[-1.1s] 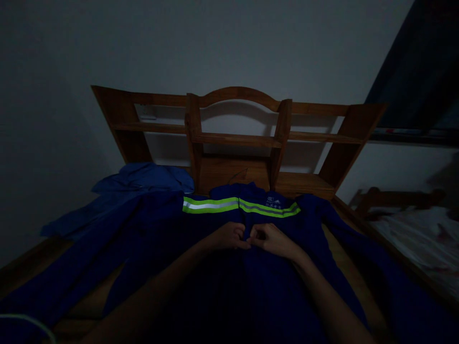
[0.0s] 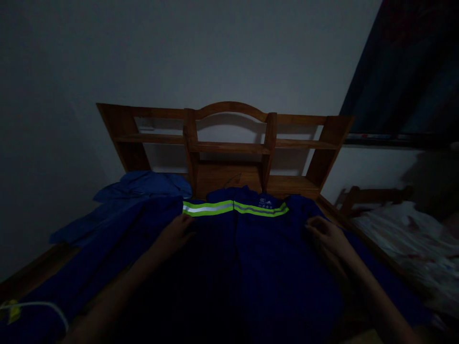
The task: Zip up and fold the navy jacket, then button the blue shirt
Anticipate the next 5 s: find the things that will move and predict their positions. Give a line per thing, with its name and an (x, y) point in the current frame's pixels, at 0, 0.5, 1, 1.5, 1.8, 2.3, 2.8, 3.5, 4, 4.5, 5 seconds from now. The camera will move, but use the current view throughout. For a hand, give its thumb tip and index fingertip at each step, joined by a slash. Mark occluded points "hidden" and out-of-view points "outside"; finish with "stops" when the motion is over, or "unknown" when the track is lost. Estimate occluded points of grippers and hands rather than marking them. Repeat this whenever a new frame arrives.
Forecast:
navy jacket with reflective stripe: (237, 263) (236, 268) (239, 237) (241, 237) (238, 242) (237, 248) (237, 252) (234, 255) (231, 256) (229, 256) (240, 238)
left hand: (195, 232)/(196, 225) (158, 231)/(152, 234) (156, 179)/(149, 173) (214, 213)/(212, 200) (216, 310)/(240, 295) (167, 299)/(185, 299) outside/(161, 339) outside/(161, 336) unknown

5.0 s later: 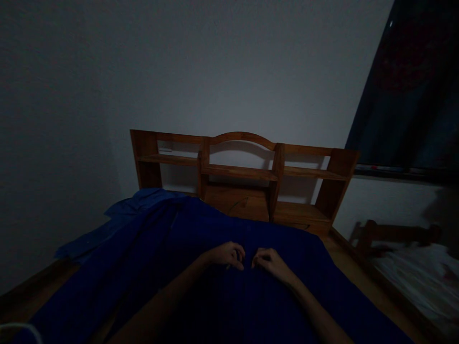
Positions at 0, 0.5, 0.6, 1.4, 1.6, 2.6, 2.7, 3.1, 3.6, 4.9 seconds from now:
left hand: (243, 271)/(244, 260) (245, 265)/(242, 261) (245, 263)/(241, 260) (242, 266)/(243, 263) (247, 263)/(245, 260) stops
right hand: (257, 260)/(253, 266) (257, 270)/(249, 271) (257, 271)/(249, 271) (253, 261)/(249, 258) (255, 258)/(251, 256) (251, 264)/(252, 263) stops

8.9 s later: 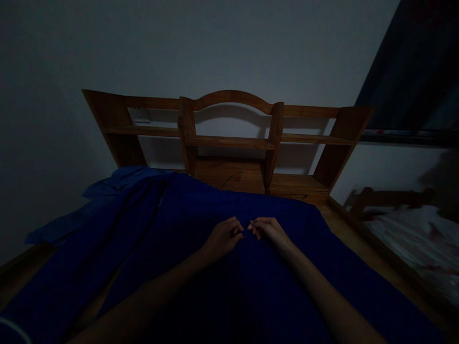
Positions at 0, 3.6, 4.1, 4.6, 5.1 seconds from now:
navy jacket with reflective stripe: (239, 247) (229, 279) (229, 278) (229, 280) (231, 272)
right hand: (253, 221)/(251, 228) (253, 343)/(251, 333) (252, 342)/(252, 335) outside outside/(250, 341)

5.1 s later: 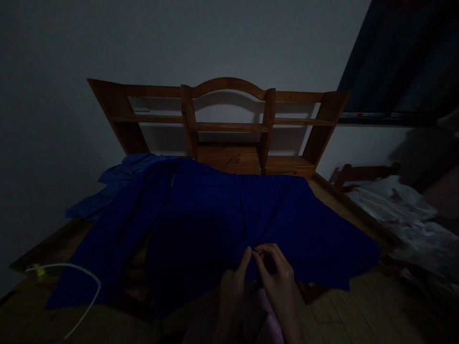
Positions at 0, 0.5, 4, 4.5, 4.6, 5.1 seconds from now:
left hand: (249, 275)/(243, 253) (248, 276)/(244, 252) (239, 260)/(252, 253) unknown
right hand: (259, 256)/(258, 254) (258, 256)/(258, 254) (255, 282)/(257, 246) (271, 274)/(267, 259) (275, 266)/(277, 259) (272, 264)/(283, 263)

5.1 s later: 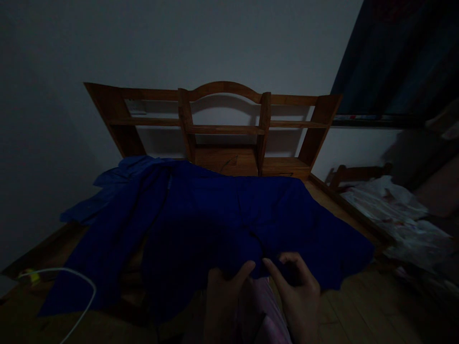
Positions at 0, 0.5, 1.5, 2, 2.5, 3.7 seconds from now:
left hand: (250, 269)/(245, 269) (250, 265)/(251, 266) (251, 267)/(251, 268) (256, 265)/(257, 273) (255, 257)/(256, 274) (256, 257)/(255, 270)
right hand: (268, 264)/(279, 263) (265, 268)/(261, 261) (265, 261)/(264, 262) (265, 261)/(266, 260) (265, 263)/(264, 262) (264, 254)/(262, 255)

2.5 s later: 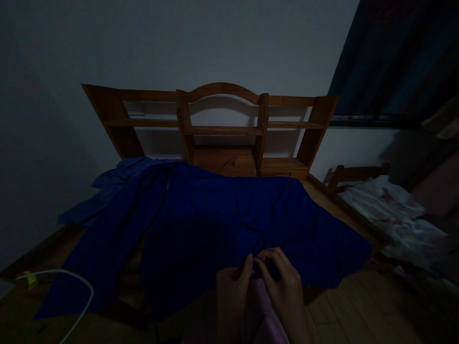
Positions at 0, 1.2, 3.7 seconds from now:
navy jacket with reflective stripe: (236, 225) (236, 225) (221, 248)
left hand: (252, 257)/(253, 275) (254, 258)/(252, 271) (152, 288)/(155, 271)
right hand: (262, 264)/(261, 262) (261, 254)/(260, 256) (335, 269)/(326, 262)

